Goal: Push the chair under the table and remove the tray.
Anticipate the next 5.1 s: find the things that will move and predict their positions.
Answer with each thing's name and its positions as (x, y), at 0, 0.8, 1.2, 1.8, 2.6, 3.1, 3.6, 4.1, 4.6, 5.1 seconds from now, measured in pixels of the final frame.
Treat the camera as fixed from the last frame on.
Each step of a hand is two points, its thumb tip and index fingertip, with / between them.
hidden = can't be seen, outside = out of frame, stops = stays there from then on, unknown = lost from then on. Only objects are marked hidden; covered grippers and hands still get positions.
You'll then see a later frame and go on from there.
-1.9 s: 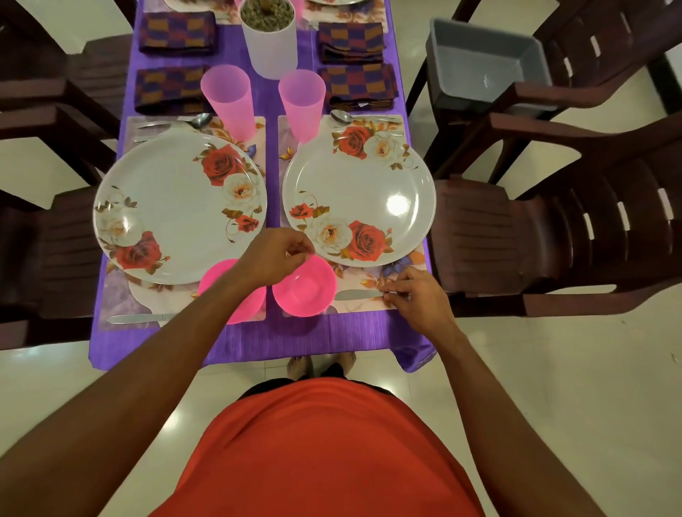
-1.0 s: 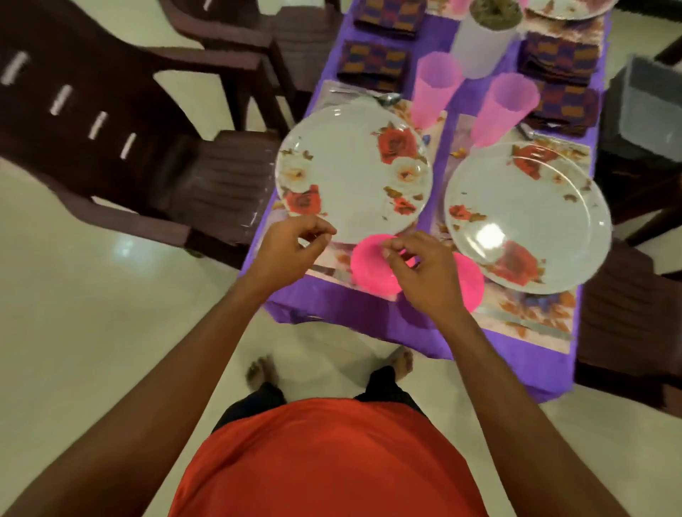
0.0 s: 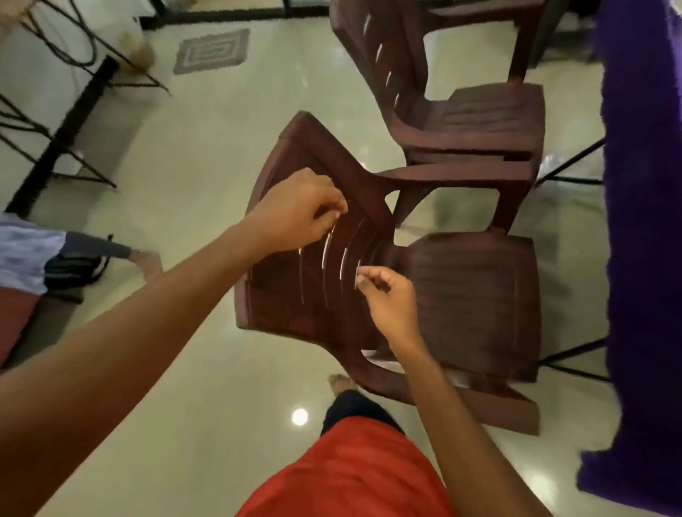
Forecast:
left hand: (333, 211)/(341, 211) (337, 72)/(342, 78) outside outside outside outside outside outside outside outside
right hand: (359, 278)/(354, 271) (336, 124)/(342, 120) outside/(369, 2) outside outside outside outside/(668, 23) outside/(681, 14) outside/(663, 20) outside

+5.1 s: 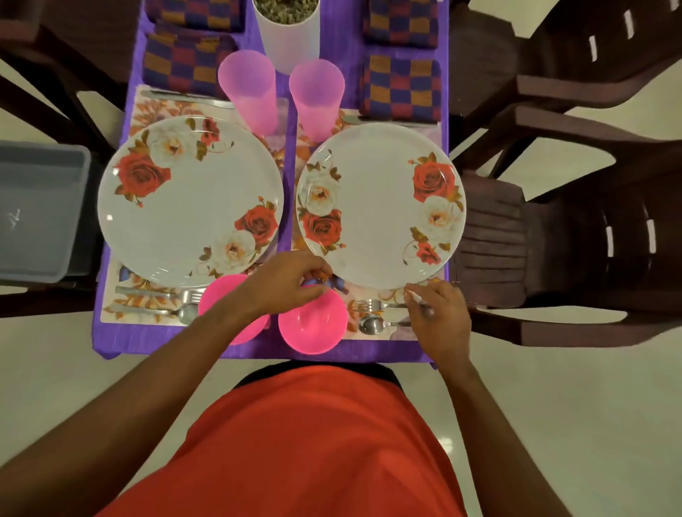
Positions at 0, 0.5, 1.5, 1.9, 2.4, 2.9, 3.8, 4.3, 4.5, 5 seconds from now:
pink bowl: (231, 309) (231, 309) (231, 309) (231, 309) (231, 309) (231, 309) (231, 309) (238, 310) (241, 303) (243, 300)
metal fork: (160, 293) (160, 293) (160, 293) (160, 293) (160, 293) (160, 293) (160, 293) (173, 295) (173, 292) (174, 288)
left hand: (326, 286)/(331, 274) (319, 284)/(331, 279) (314, 272)/(315, 263) (265, 274)/(268, 268) (130, 261)/(123, 245) (107, 228)/(112, 214) (143, 279)/(147, 272) (155, 294)/(161, 282) (154, 291)/(159, 279) (154, 291)/(156, 276)
right hand: (410, 302)/(413, 292) (401, 311)/(403, 304) (401, 326)/(400, 318) (400, 319)/(401, 307) (284, 241)/(283, 233) (268, 222)/(273, 223) (241, 251)/(246, 239) (245, 277)/(246, 270) (247, 272)/(250, 266) (242, 273)/(250, 261)

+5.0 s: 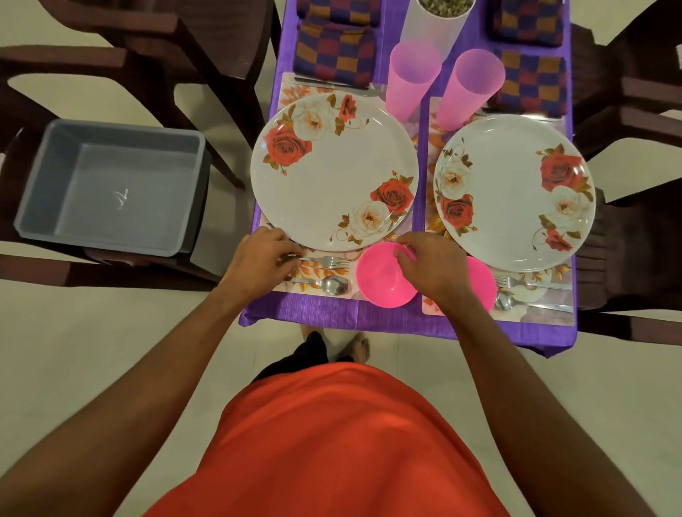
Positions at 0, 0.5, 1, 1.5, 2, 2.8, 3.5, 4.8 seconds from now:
gray plastic tray: (114, 190) (114, 190) (114, 190) (138, 194) (156, 203) (120, 162) (325, 278) outside
left hand: (300, 261)/(300, 248) (248, 258)/(247, 254) (114, 243)/(119, 241) (25, 220)/(22, 214) (41, 204)/(31, 200) outside (94, 172)/(94, 155) outside
right hand: (396, 246)/(397, 237) (372, 234)/(368, 230) (154, 230)/(155, 232) (163, 204)/(189, 185) (190, 198)/(197, 198) (145, 147)/(162, 141) (434, 515)/(440, 511) outside

